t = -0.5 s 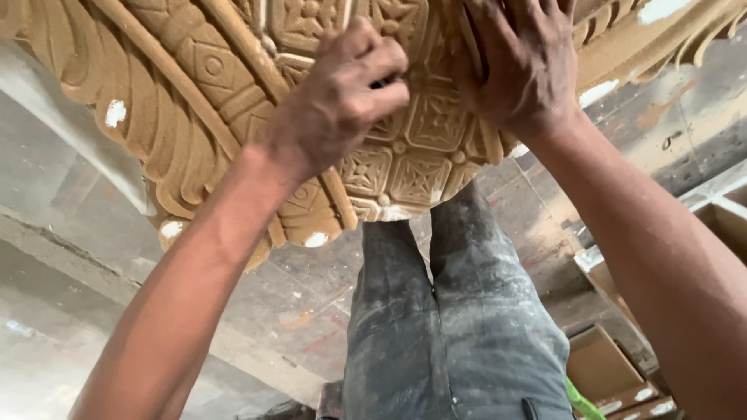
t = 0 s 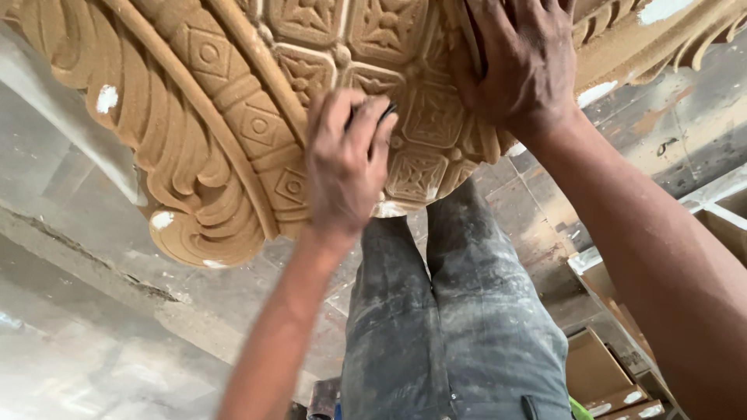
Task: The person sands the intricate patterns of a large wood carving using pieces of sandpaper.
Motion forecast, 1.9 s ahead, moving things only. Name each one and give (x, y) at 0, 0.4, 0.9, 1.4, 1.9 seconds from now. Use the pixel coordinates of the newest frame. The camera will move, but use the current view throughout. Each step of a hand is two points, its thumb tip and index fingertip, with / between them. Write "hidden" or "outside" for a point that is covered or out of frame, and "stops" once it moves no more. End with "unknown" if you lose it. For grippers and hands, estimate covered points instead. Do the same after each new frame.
small dark sandpaper piece: (383, 112) (372, 119) (369, 135) (367, 118) (369, 136)
left hand: (396, 107)/(386, 97) (389, 115)/(379, 104) (394, 121)/(386, 108) (391, 105)/(384, 93) (391, 123)/(386, 110)

